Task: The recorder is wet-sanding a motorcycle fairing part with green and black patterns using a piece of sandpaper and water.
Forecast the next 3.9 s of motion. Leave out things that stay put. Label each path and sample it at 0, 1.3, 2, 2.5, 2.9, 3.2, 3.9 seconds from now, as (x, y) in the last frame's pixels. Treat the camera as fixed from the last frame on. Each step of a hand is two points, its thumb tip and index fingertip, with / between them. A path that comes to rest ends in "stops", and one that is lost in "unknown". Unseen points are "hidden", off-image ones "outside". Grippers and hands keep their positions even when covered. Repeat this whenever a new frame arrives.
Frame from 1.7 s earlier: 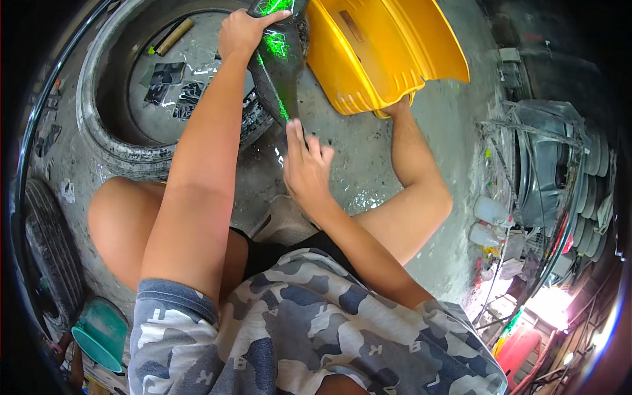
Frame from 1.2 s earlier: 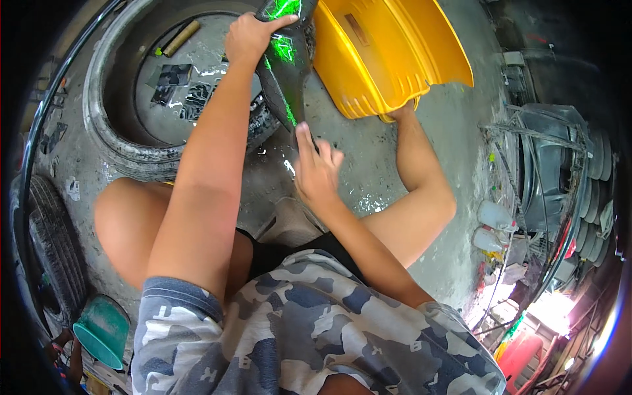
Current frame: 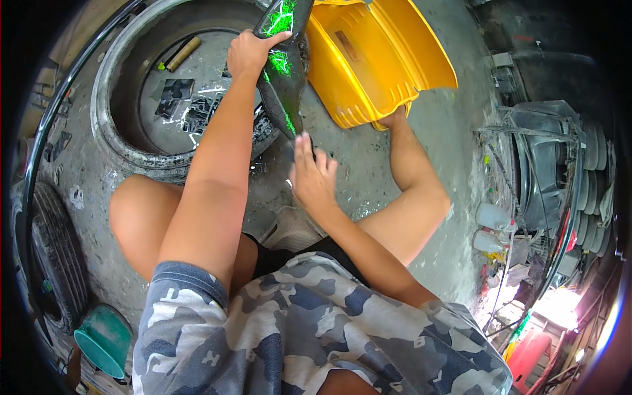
black fairing with green pattern: (282, 55) (280, 56) (282, 55) (279, 59) (271, 59) (291, 72) (284, 72)
dark gray sandpaper piece: (308, 152) (307, 152) (305, 136) (309, 160) (348, 151) (339, 150) (301, 146)
left hand: (291, 34)/(255, 43) (289, 35)/(251, 41) (292, 35)/(255, 41) (287, 38)/(250, 44) (273, 37)/(244, 49) (295, 50)/(271, 56) (295, 54)/(263, 39)
right hand: (296, 166)/(301, 139) (297, 166)/(301, 139) (295, 150)/(301, 123) (309, 178)/(308, 151) (349, 144)/(344, 132) (341, 146)/(334, 134) (302, 159)/(293, 135)

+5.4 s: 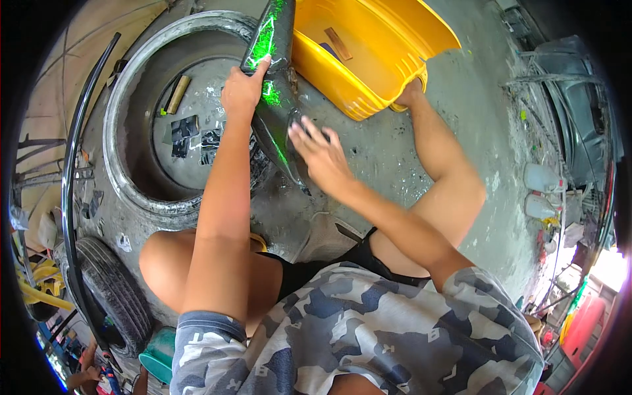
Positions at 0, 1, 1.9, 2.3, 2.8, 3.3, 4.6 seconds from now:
dark gray sandpaper piece: (302, 130) (306, 140) (296, 129) (294, 151) (291, 135) (303, 117) (298, 134)
right hand: (312, 156)/(294, 131) (310, 161)/(296, 137) (313, 159)/(287, 130) (305, 168)/(288, 145) (300, 157)/(286, 135) (312, 134)/(303, 109) (314, 163)/(289, 138)

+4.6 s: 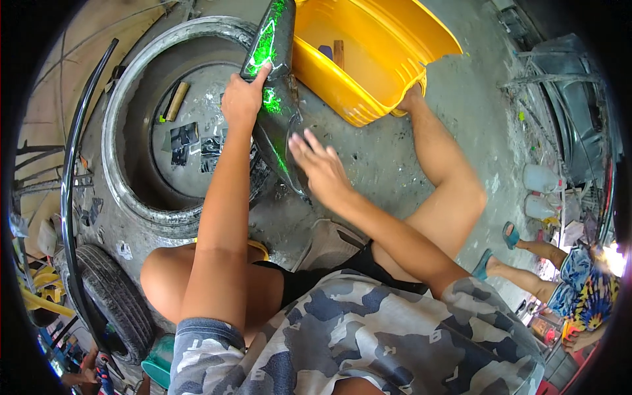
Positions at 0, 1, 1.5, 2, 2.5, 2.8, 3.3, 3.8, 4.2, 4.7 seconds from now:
dark gray sandpaper piece: (299, 142) (296, 138) (303, 131) (343, 136) (317, 118) (333, 129) (352, 137) (360, 145) (336, 138) (312, 136)
left hand: (271, 67)/(239, 83) (273, 66)/(239, 83) (276, 68)/(241, 78) (301, 108)/(289, 104) (318, 123)/(287, 94) (323, 134)/(313, 106) (351, 133)/(336, 118) (363, 138)/(346, 131) (280, 96)/(226, 98) (289, 92)/(231, 89)
right hand: (315, 170)/(291, 146) (317, 170)/(292, 139) (311, 151)/(300, 130) (345, 129)/(334, 118) (334, 138)/(340, 105) (348, 138)/(347, 109) (381, 118)/(364, 110) (361, 123)/(345, 120) (325, 139)/(329, 126) (320, 144)/(299, 124)

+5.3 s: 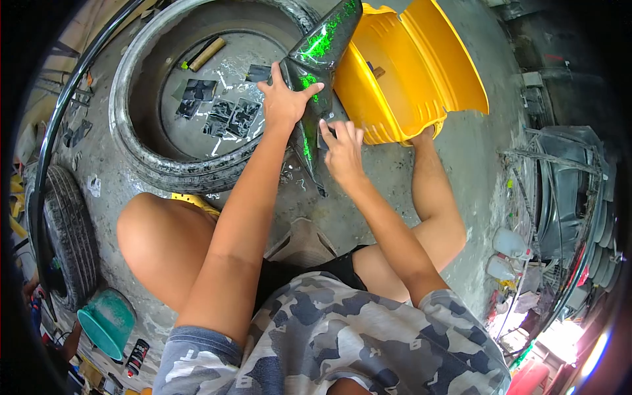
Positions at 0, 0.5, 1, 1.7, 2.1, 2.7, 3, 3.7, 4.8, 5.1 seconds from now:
dark gray sandpaper piece: (329, 134) (326, 159) (327, 160) (328, 167) (324, 169) (323, 190) (324, 197) (328, 188) (327, 174) (324, 169)
right hand: (331, 152)/(320, 126) (328, 171)/(316, 147) (329, 168)/(317, 145) (331, 177)/(318, 156) (325, 179)/(316, 155) (329, 201)/(318, 176) (323, 197)/(320, 175) (328, 196)/(323, 175) (332, 181)/(315, 156) (326, 177)/(311, 155)

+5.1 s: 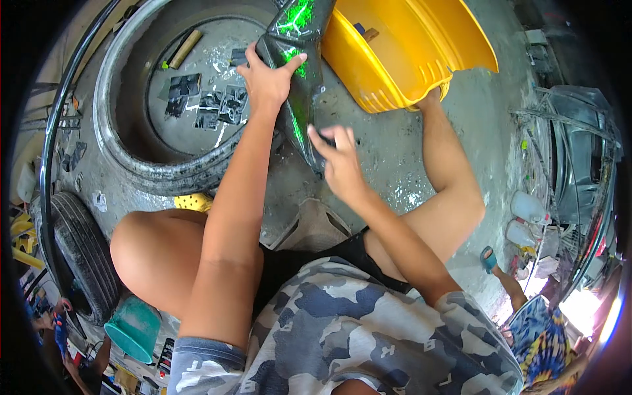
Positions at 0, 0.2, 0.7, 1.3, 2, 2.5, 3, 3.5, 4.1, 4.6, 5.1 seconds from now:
dark gray sandpaper piece: (325, 144) (322, 107) (319, 112) (344, 84) (348, 94) (337, 85) (325, 102) (330, 97) (332, 99) (336, 106) (339, 113)
left hand: (306, 58)/(249, 46) (310, 56)/(253, 43) (299, 57)/(244, 47) (299, 57)/(247, 47) (274, 63)/(245, 59) (333, 95)/(323, 79) (310, 86)/(313, 76) (317, 86)/(314, 84) (328, 91)/(323, 87) (329, 98)/(326, 90) (326, 99)/(324, 84)
right hand: (328, 153)/(308, 131) (332, 121)/(313, 93) (326, 127)/(311, 100) (345, 96)/(334, 75) (366, 86)/(341, 79) (339, 90)/(352, 68) (343, 93)/(342, 79) (359, 93)/(352, 85) (339, 94)/(339, 83) (347, 92)/(344, 91) (351, 102)/(341, 90)

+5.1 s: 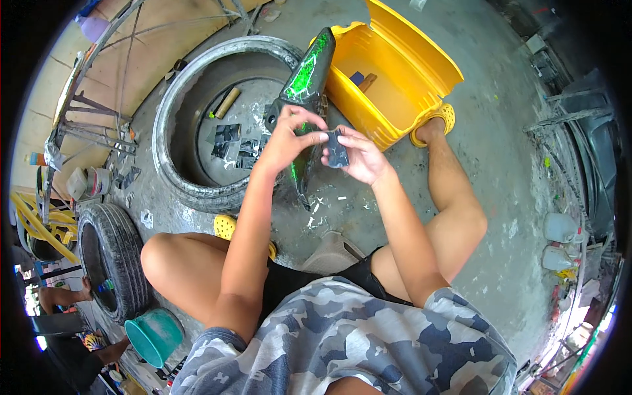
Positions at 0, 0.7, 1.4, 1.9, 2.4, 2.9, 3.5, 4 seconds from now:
black fairing with green pattern: (299, 104) (303, 113) stops
dark gray sandpaper piece: (336, 149) (325, 160) (330, 161) (325, 180) (326, 183) (329, 190) (329, 201) (321, 189)
left hand: (325, 139)/(323, 128) (301, 121)/(263, 124) (305, 120)/(270, 126) (300, 120)/(267, 126) (304, 121)/(269, 129) (304, 120)/(271, 128) stops
right hand: (343, 139)/(336, 131) (319, 152)/(322, 152) (321, 157)/(327, 165) (314, 176)/(321, 181) (315, 179)/(323, 186) (317, 190)/(327, 193) (315, 198)/(329, 198) (310, 191)/(324, 190)

